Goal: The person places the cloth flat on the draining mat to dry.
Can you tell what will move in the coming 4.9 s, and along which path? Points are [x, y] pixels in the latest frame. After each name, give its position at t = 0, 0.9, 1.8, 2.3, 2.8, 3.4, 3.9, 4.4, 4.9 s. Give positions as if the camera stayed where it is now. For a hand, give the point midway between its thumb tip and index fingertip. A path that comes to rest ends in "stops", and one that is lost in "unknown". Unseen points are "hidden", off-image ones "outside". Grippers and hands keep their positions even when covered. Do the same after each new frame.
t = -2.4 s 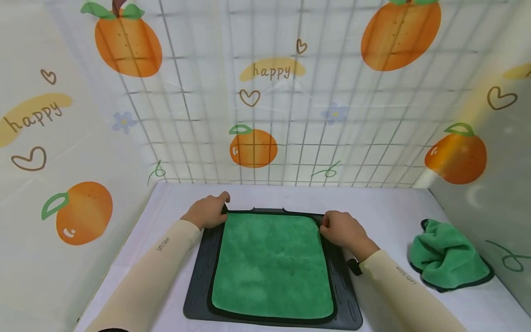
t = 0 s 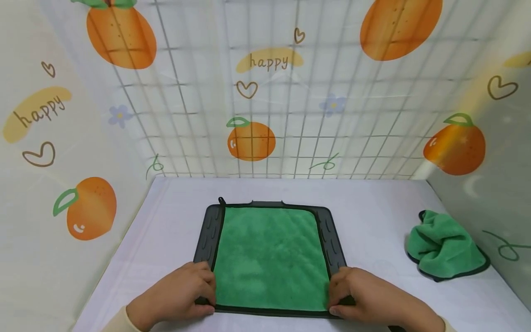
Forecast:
green cloth with black trim and white tag: [445, 245] [445, 245] [445, 245] [445, 245] [445, 245] [430, 239] [430, 242] [429, 245] [416, 237]
left hand: [234, 305] [237, 297] [239, 226] [234, 226] [235, 229] [237, 231] [238, 232] stops
right hand: [343, 307] [341, 301] [355, 236] [377, 224] [410, 219] [444, 224] [453, 236] [455, 237] [446, 223]

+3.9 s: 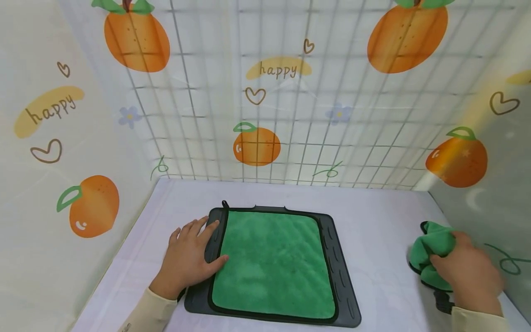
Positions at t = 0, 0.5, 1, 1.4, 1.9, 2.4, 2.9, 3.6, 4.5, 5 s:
green cloth with black trim and white tag: [433, 251] [432, 253] [420, 244] [398, 232] [355, 219] [313, 225] [287, 231] [275, 244] [274, 246] [280, 247]
right hand: [454, 247] [456, 248] [448, 233] [423, 219] [383, 206] [341, 208] [313, 216] [294, 228] [296, 229] [321, 214]

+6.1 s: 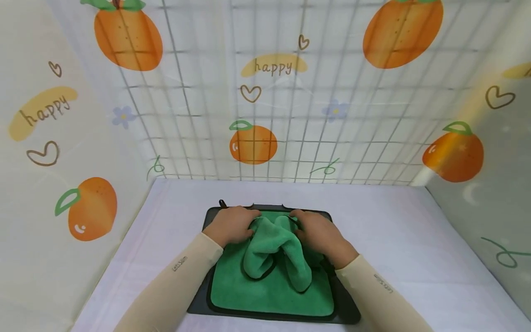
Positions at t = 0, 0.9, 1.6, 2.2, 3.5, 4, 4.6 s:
left hand: [275, 220] [257, 219] [243, 214] [249, 228] [276, 264] [262, 261] [240, 262]
right hand: [308, 220] [321, 217] [331, 214] [325, 223] [324, 268] [333, 261] [336, 262]

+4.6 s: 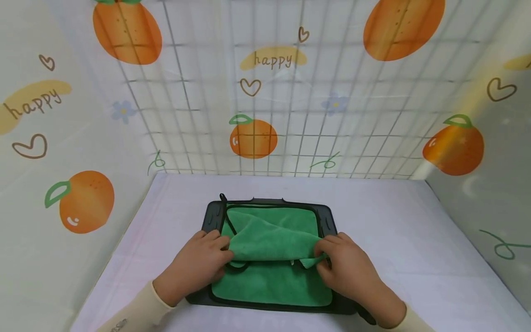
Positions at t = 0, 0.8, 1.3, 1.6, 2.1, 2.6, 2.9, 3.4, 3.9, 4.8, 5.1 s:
green cloth with black trim and white tag: [273, 238] [271, 239] [272, 239] [271, 243] [271, 250] [270, 253] [270, 253] [270, 253] [271, 253] stops
left hand: [241, 257] [256, 272] [249, 264] [235, 267] [229, 283] [229, 289] [230, 289] [229, 290] [230, 290] [237, 272] [245, 240]
right hand: [336, 255] [311, 274] [317, 264] [325, 261] [334, 278] [330, 294] [328, 299] [335, 294] [340, 291] [340, 273] [340, 247]

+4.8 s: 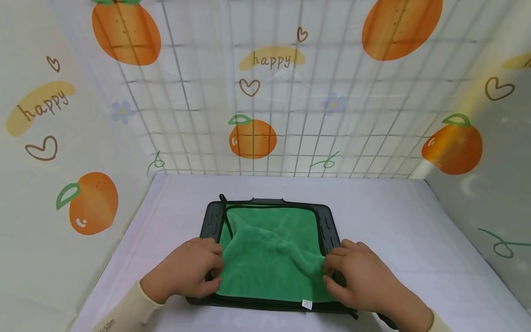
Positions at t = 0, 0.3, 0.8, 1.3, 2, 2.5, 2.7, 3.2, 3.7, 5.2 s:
left hand: [236, 273] [245, 241] [248, 215] [248, 219] [247, 212] [248, 213] [249, 214] [247, 215] [247, 239] [232, 292]
right hand: [340, 273] [340, 247] [331, 220] [327, 217] [328, 213] [328, 210] [329, 210] [330, 214] [331, 229] [334, 296]

